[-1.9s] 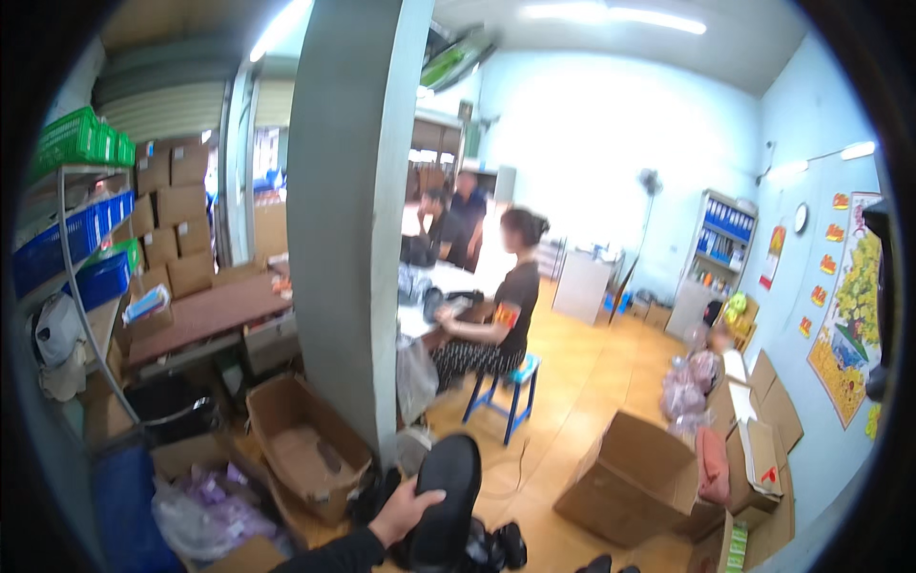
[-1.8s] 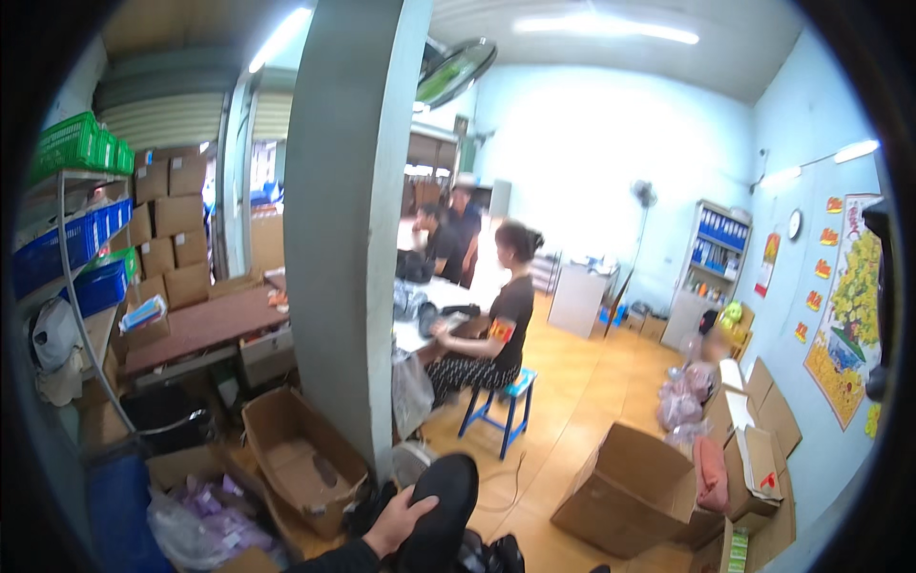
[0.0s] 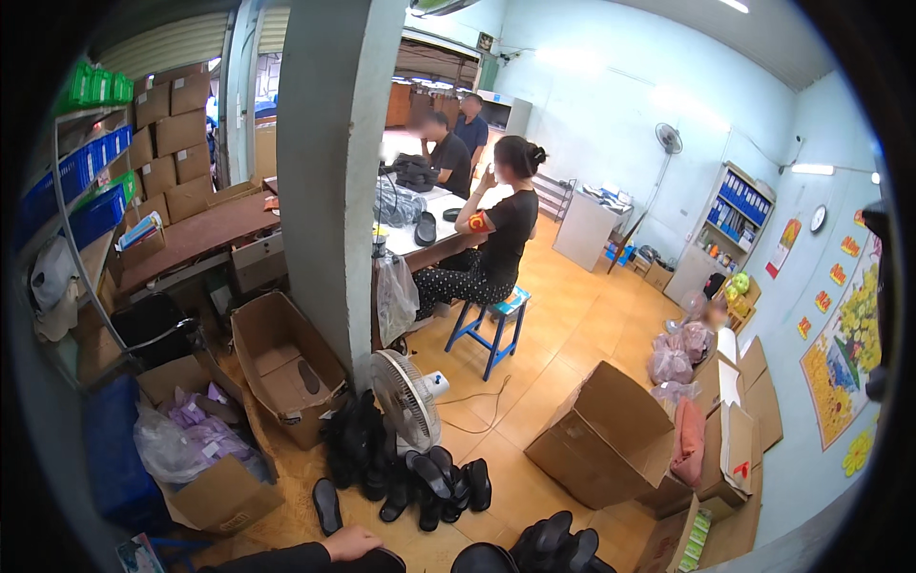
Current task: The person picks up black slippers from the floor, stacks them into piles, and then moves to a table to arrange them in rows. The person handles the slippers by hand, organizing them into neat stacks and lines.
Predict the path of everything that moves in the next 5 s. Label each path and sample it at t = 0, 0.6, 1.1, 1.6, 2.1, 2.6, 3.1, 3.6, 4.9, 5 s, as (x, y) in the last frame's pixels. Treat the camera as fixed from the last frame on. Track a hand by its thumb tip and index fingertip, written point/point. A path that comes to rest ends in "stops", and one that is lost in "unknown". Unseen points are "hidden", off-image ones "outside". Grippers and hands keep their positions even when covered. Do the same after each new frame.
black slipper sole: (375, 563) (336, 538) (345, 548) outside outside outside outside outside outside outside
stack of black soles with white sticker: (484, 560) outside outside outside outside outside (464, 570) stops
left hand: (380, 541)/(379, 547) (357, 546)/(360, 539) (388, 546)/(380, 542) outside outside/(370, 571) outside outside/(382, 567) outside outside outside

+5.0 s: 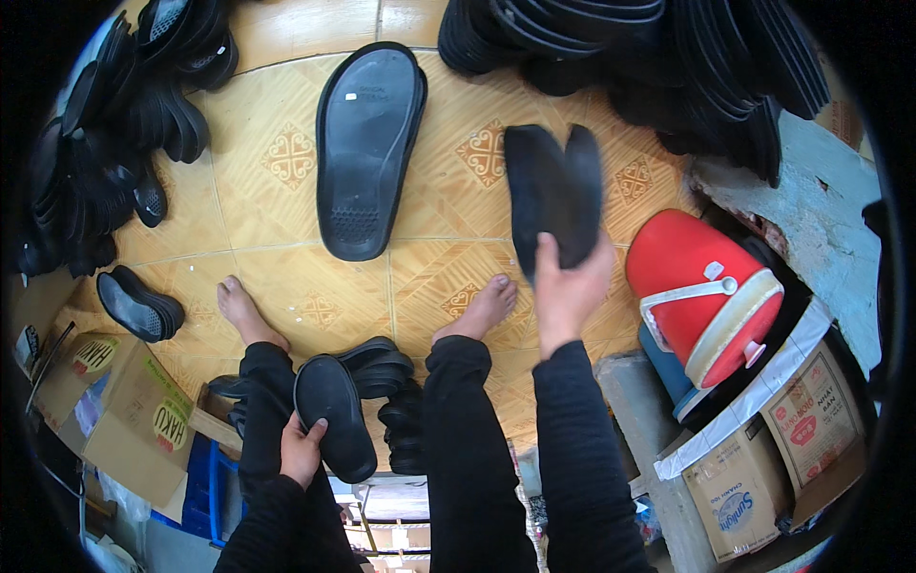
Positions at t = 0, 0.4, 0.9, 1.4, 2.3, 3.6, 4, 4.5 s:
black slipper sole: (335, 418) (336, 417) (316, 383) (253, 306) (132, 316) (222, 375) (266, 396) (280, 385)
small stack of black soles: (554, 198) (511, 197) (542, 199) (530, 202) stops
stack of black soles: (140, 304) (140, 304) (140, 304) (140, 304) (135, 287) (269, 355) (324, 379) (339, 364)
left hand: (324, 422)/(321, 405) (326, 418)/(323, 401) (310, 378)/(306, 361) (238, 297)/(229, 282) (134, 331)/(132, 327) (253, 373)/(272, 361) (290, 395)/(309, 385) (307, 387)/(328, 380)
right hand: (543, 239)/(585, 228) (517, 214)/(543, 189) (556, 200)/(595, 196) (333, 328)/(338, 311) (145, 310)/(141, 298) (260, 393)/(274, 364) (328, 431)/(336, 392) (336, 420)/(354, 372)

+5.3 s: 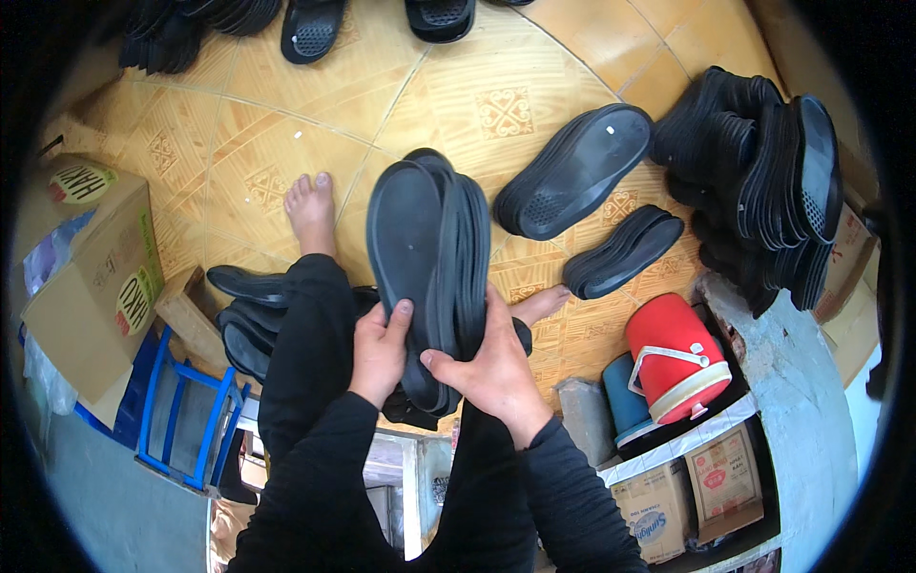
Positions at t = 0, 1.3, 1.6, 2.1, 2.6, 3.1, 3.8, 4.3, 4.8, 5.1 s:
black slipper sole: (408, 272) (429, 165) stops
stack of black soles with white sticker: (572, 170) (572, 170) (574, 159) (517, 248) (430, 329) (375, 286) (386, 289) (391, 291) (418, 294) (479, 283)
small stack of black soles: (623, 252) (623, 252) (626, 251) (623, 333) (537, 326) (565, 313) (571, 311) (570, 313) (567, 314) (587, 282)
stack of black soles: (461, 272) (421, 157) stops
left hand: (406, 302)/(415, 298) (406, 183)/(391, 126) (567, 155)/(535, 153) (487, 215)/(488, 219) (448, 232)/(458, 239) (308, 173)/(295, 177) (302, 176)/(293, 183) (305, 174)/(292, 174) (332, 169)/(331, 170) (431, 268)/(442, 274)
right hand: (432, 359)/(494, 284) (622, 290)/(620, 300) (626, 257)/(611, 254) (608, 325)/(593, 307) (534, 326)/(509, 315) (570, 314)/(545, 296) (582, 317)/(556, 296) (581, 317)/(558, 296) (583, 315)/(557, 294) (605, 292)/(593, 276)

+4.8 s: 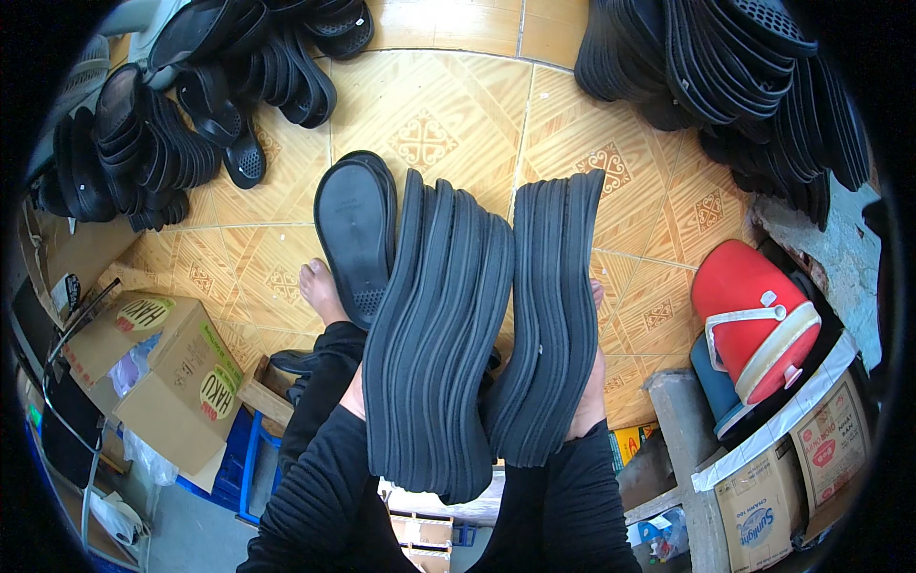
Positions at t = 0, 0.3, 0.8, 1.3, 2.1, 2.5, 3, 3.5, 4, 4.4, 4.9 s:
black slipper sole: (353, 236) (353, 236) (353, 236) (353, 236) (353, 236) (353, 236) (353, 236) (353, 252) (350, 277) (482, 324) (633, 230)
stack of black soles with white sticker: (437, 337) (441, 317) (439, 315) (484, 332) (517, 325) (519, 314) (529, 200) (514, 187) stops
small stack of black soles: (548, 321) (583, 273) (615, 220) stops
few black soles with white sticker: hidden hidden hidden (445, 314) (350, 243) (306, 296) (320, 347) (313, 337) (377, 342) (414, 364) (394, 351)
left hand: (322, 253)/(328, 252) (393, 317)/(422, 316) (384, 321)/(419, 316) (411, 335)/(406, 315) (326, 249)/(320, 251) (275, 307)/(291, 296) (290, 357)/(316, 347) (291, 353)/(307, 341) (343, 350)/(370, 340) (385, 364)/(404, 365) (361, 355)/(387, 349)
right hand: (576, 315)/(545, 300) (609, 277)/(598, 262) (509, 332)/(529, 270) (466, 385)/(525, 337) (515, 350)/(543, 319) (520, 334)/(547, 308) (549, 203)/(574, 192) (415, 252)/(428, 250) (422, 314)/(440, 318) (527, 343)/(529, 345) (648, 240)/(649, 242)

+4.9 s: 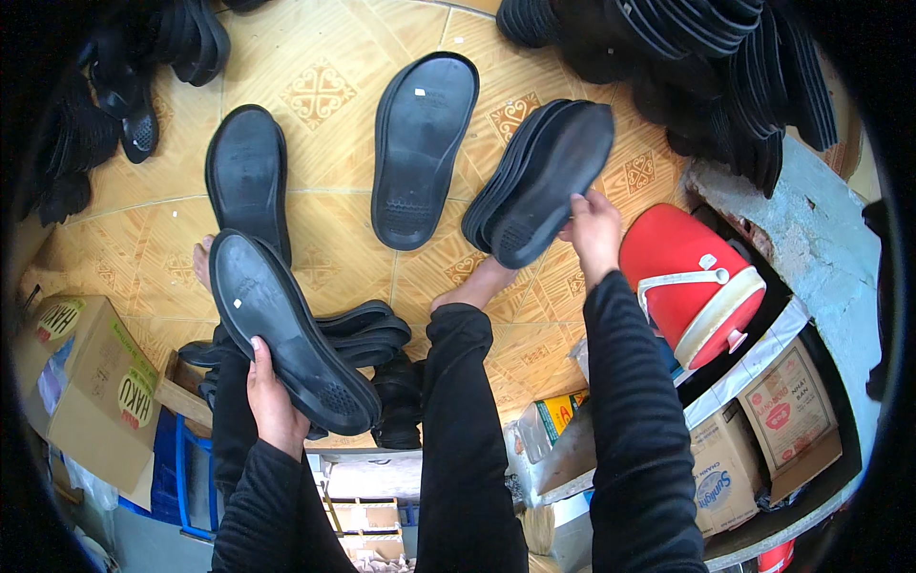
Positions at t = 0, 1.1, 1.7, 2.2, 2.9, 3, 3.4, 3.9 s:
stack of black soles: (248, 179) (248, 179) (248, 179) (248, 179) (257, 205) (267, 220) (338, 340) (331, 303)
few black soles with white sticker: (291, 332) (216, 280) (227, 278) (283, 252) (263, 184) (280, 202) (398, 355) (387, 305)
left hand: (254, 339)/(283, 330) (259, 318)/(293, 290) (304, 321)/(315, 295) (364, 384)/(312, 285) (279, 243)/(244, 210) (294, 284)/(241, 232) (342, 407)/(323, 324) (323, 365)/(312, 285)
right hand: (572, 198)/(573, 201) (310, 352)/(352, 258) (307, 370)/(306, 287) (354, 330)/(370, 279) (292, 182)/(303, 178) (326, 199)/(324, 201) (421, 323)/(394, 315) (423, 302)/(416, 298)

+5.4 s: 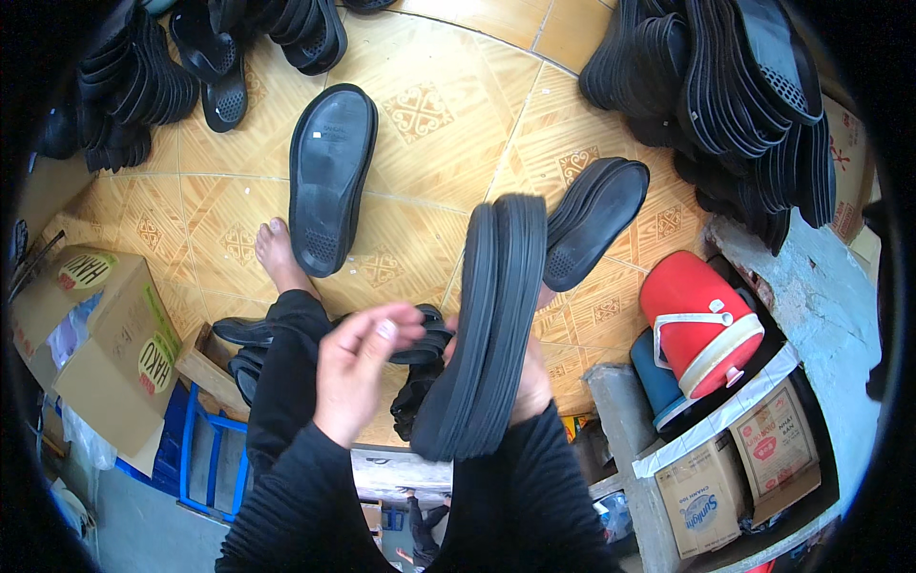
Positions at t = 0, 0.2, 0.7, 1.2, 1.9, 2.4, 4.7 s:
stack of black soles with white sticker: (487, 327) (455, 332) (458, 291) (444, 222) (471, 153) (471, 153) hidden
small stack of black soles: (594, 221) (594, 221) (594, 221) (584, 223) (449, 298) (420, 306) (452, 322)
left hand: (394, 323)/(404, 303) (440, 370)/(433, 309) (429, 352)/(403, 282) (416, 250)/(401, 212) (360, 273)/(403, 281) (383, 301)/(399, 304) (414, 275)/(417, 271)
right hand: (493, 323)/(469, 310) (480, 336)/(445, 327) (455, 327)/(455, 304) (600, 223)/(591, 223) (453, 361)/(492, 291) (448, 342)/(456, 284) (503, 314)/(489, 291)

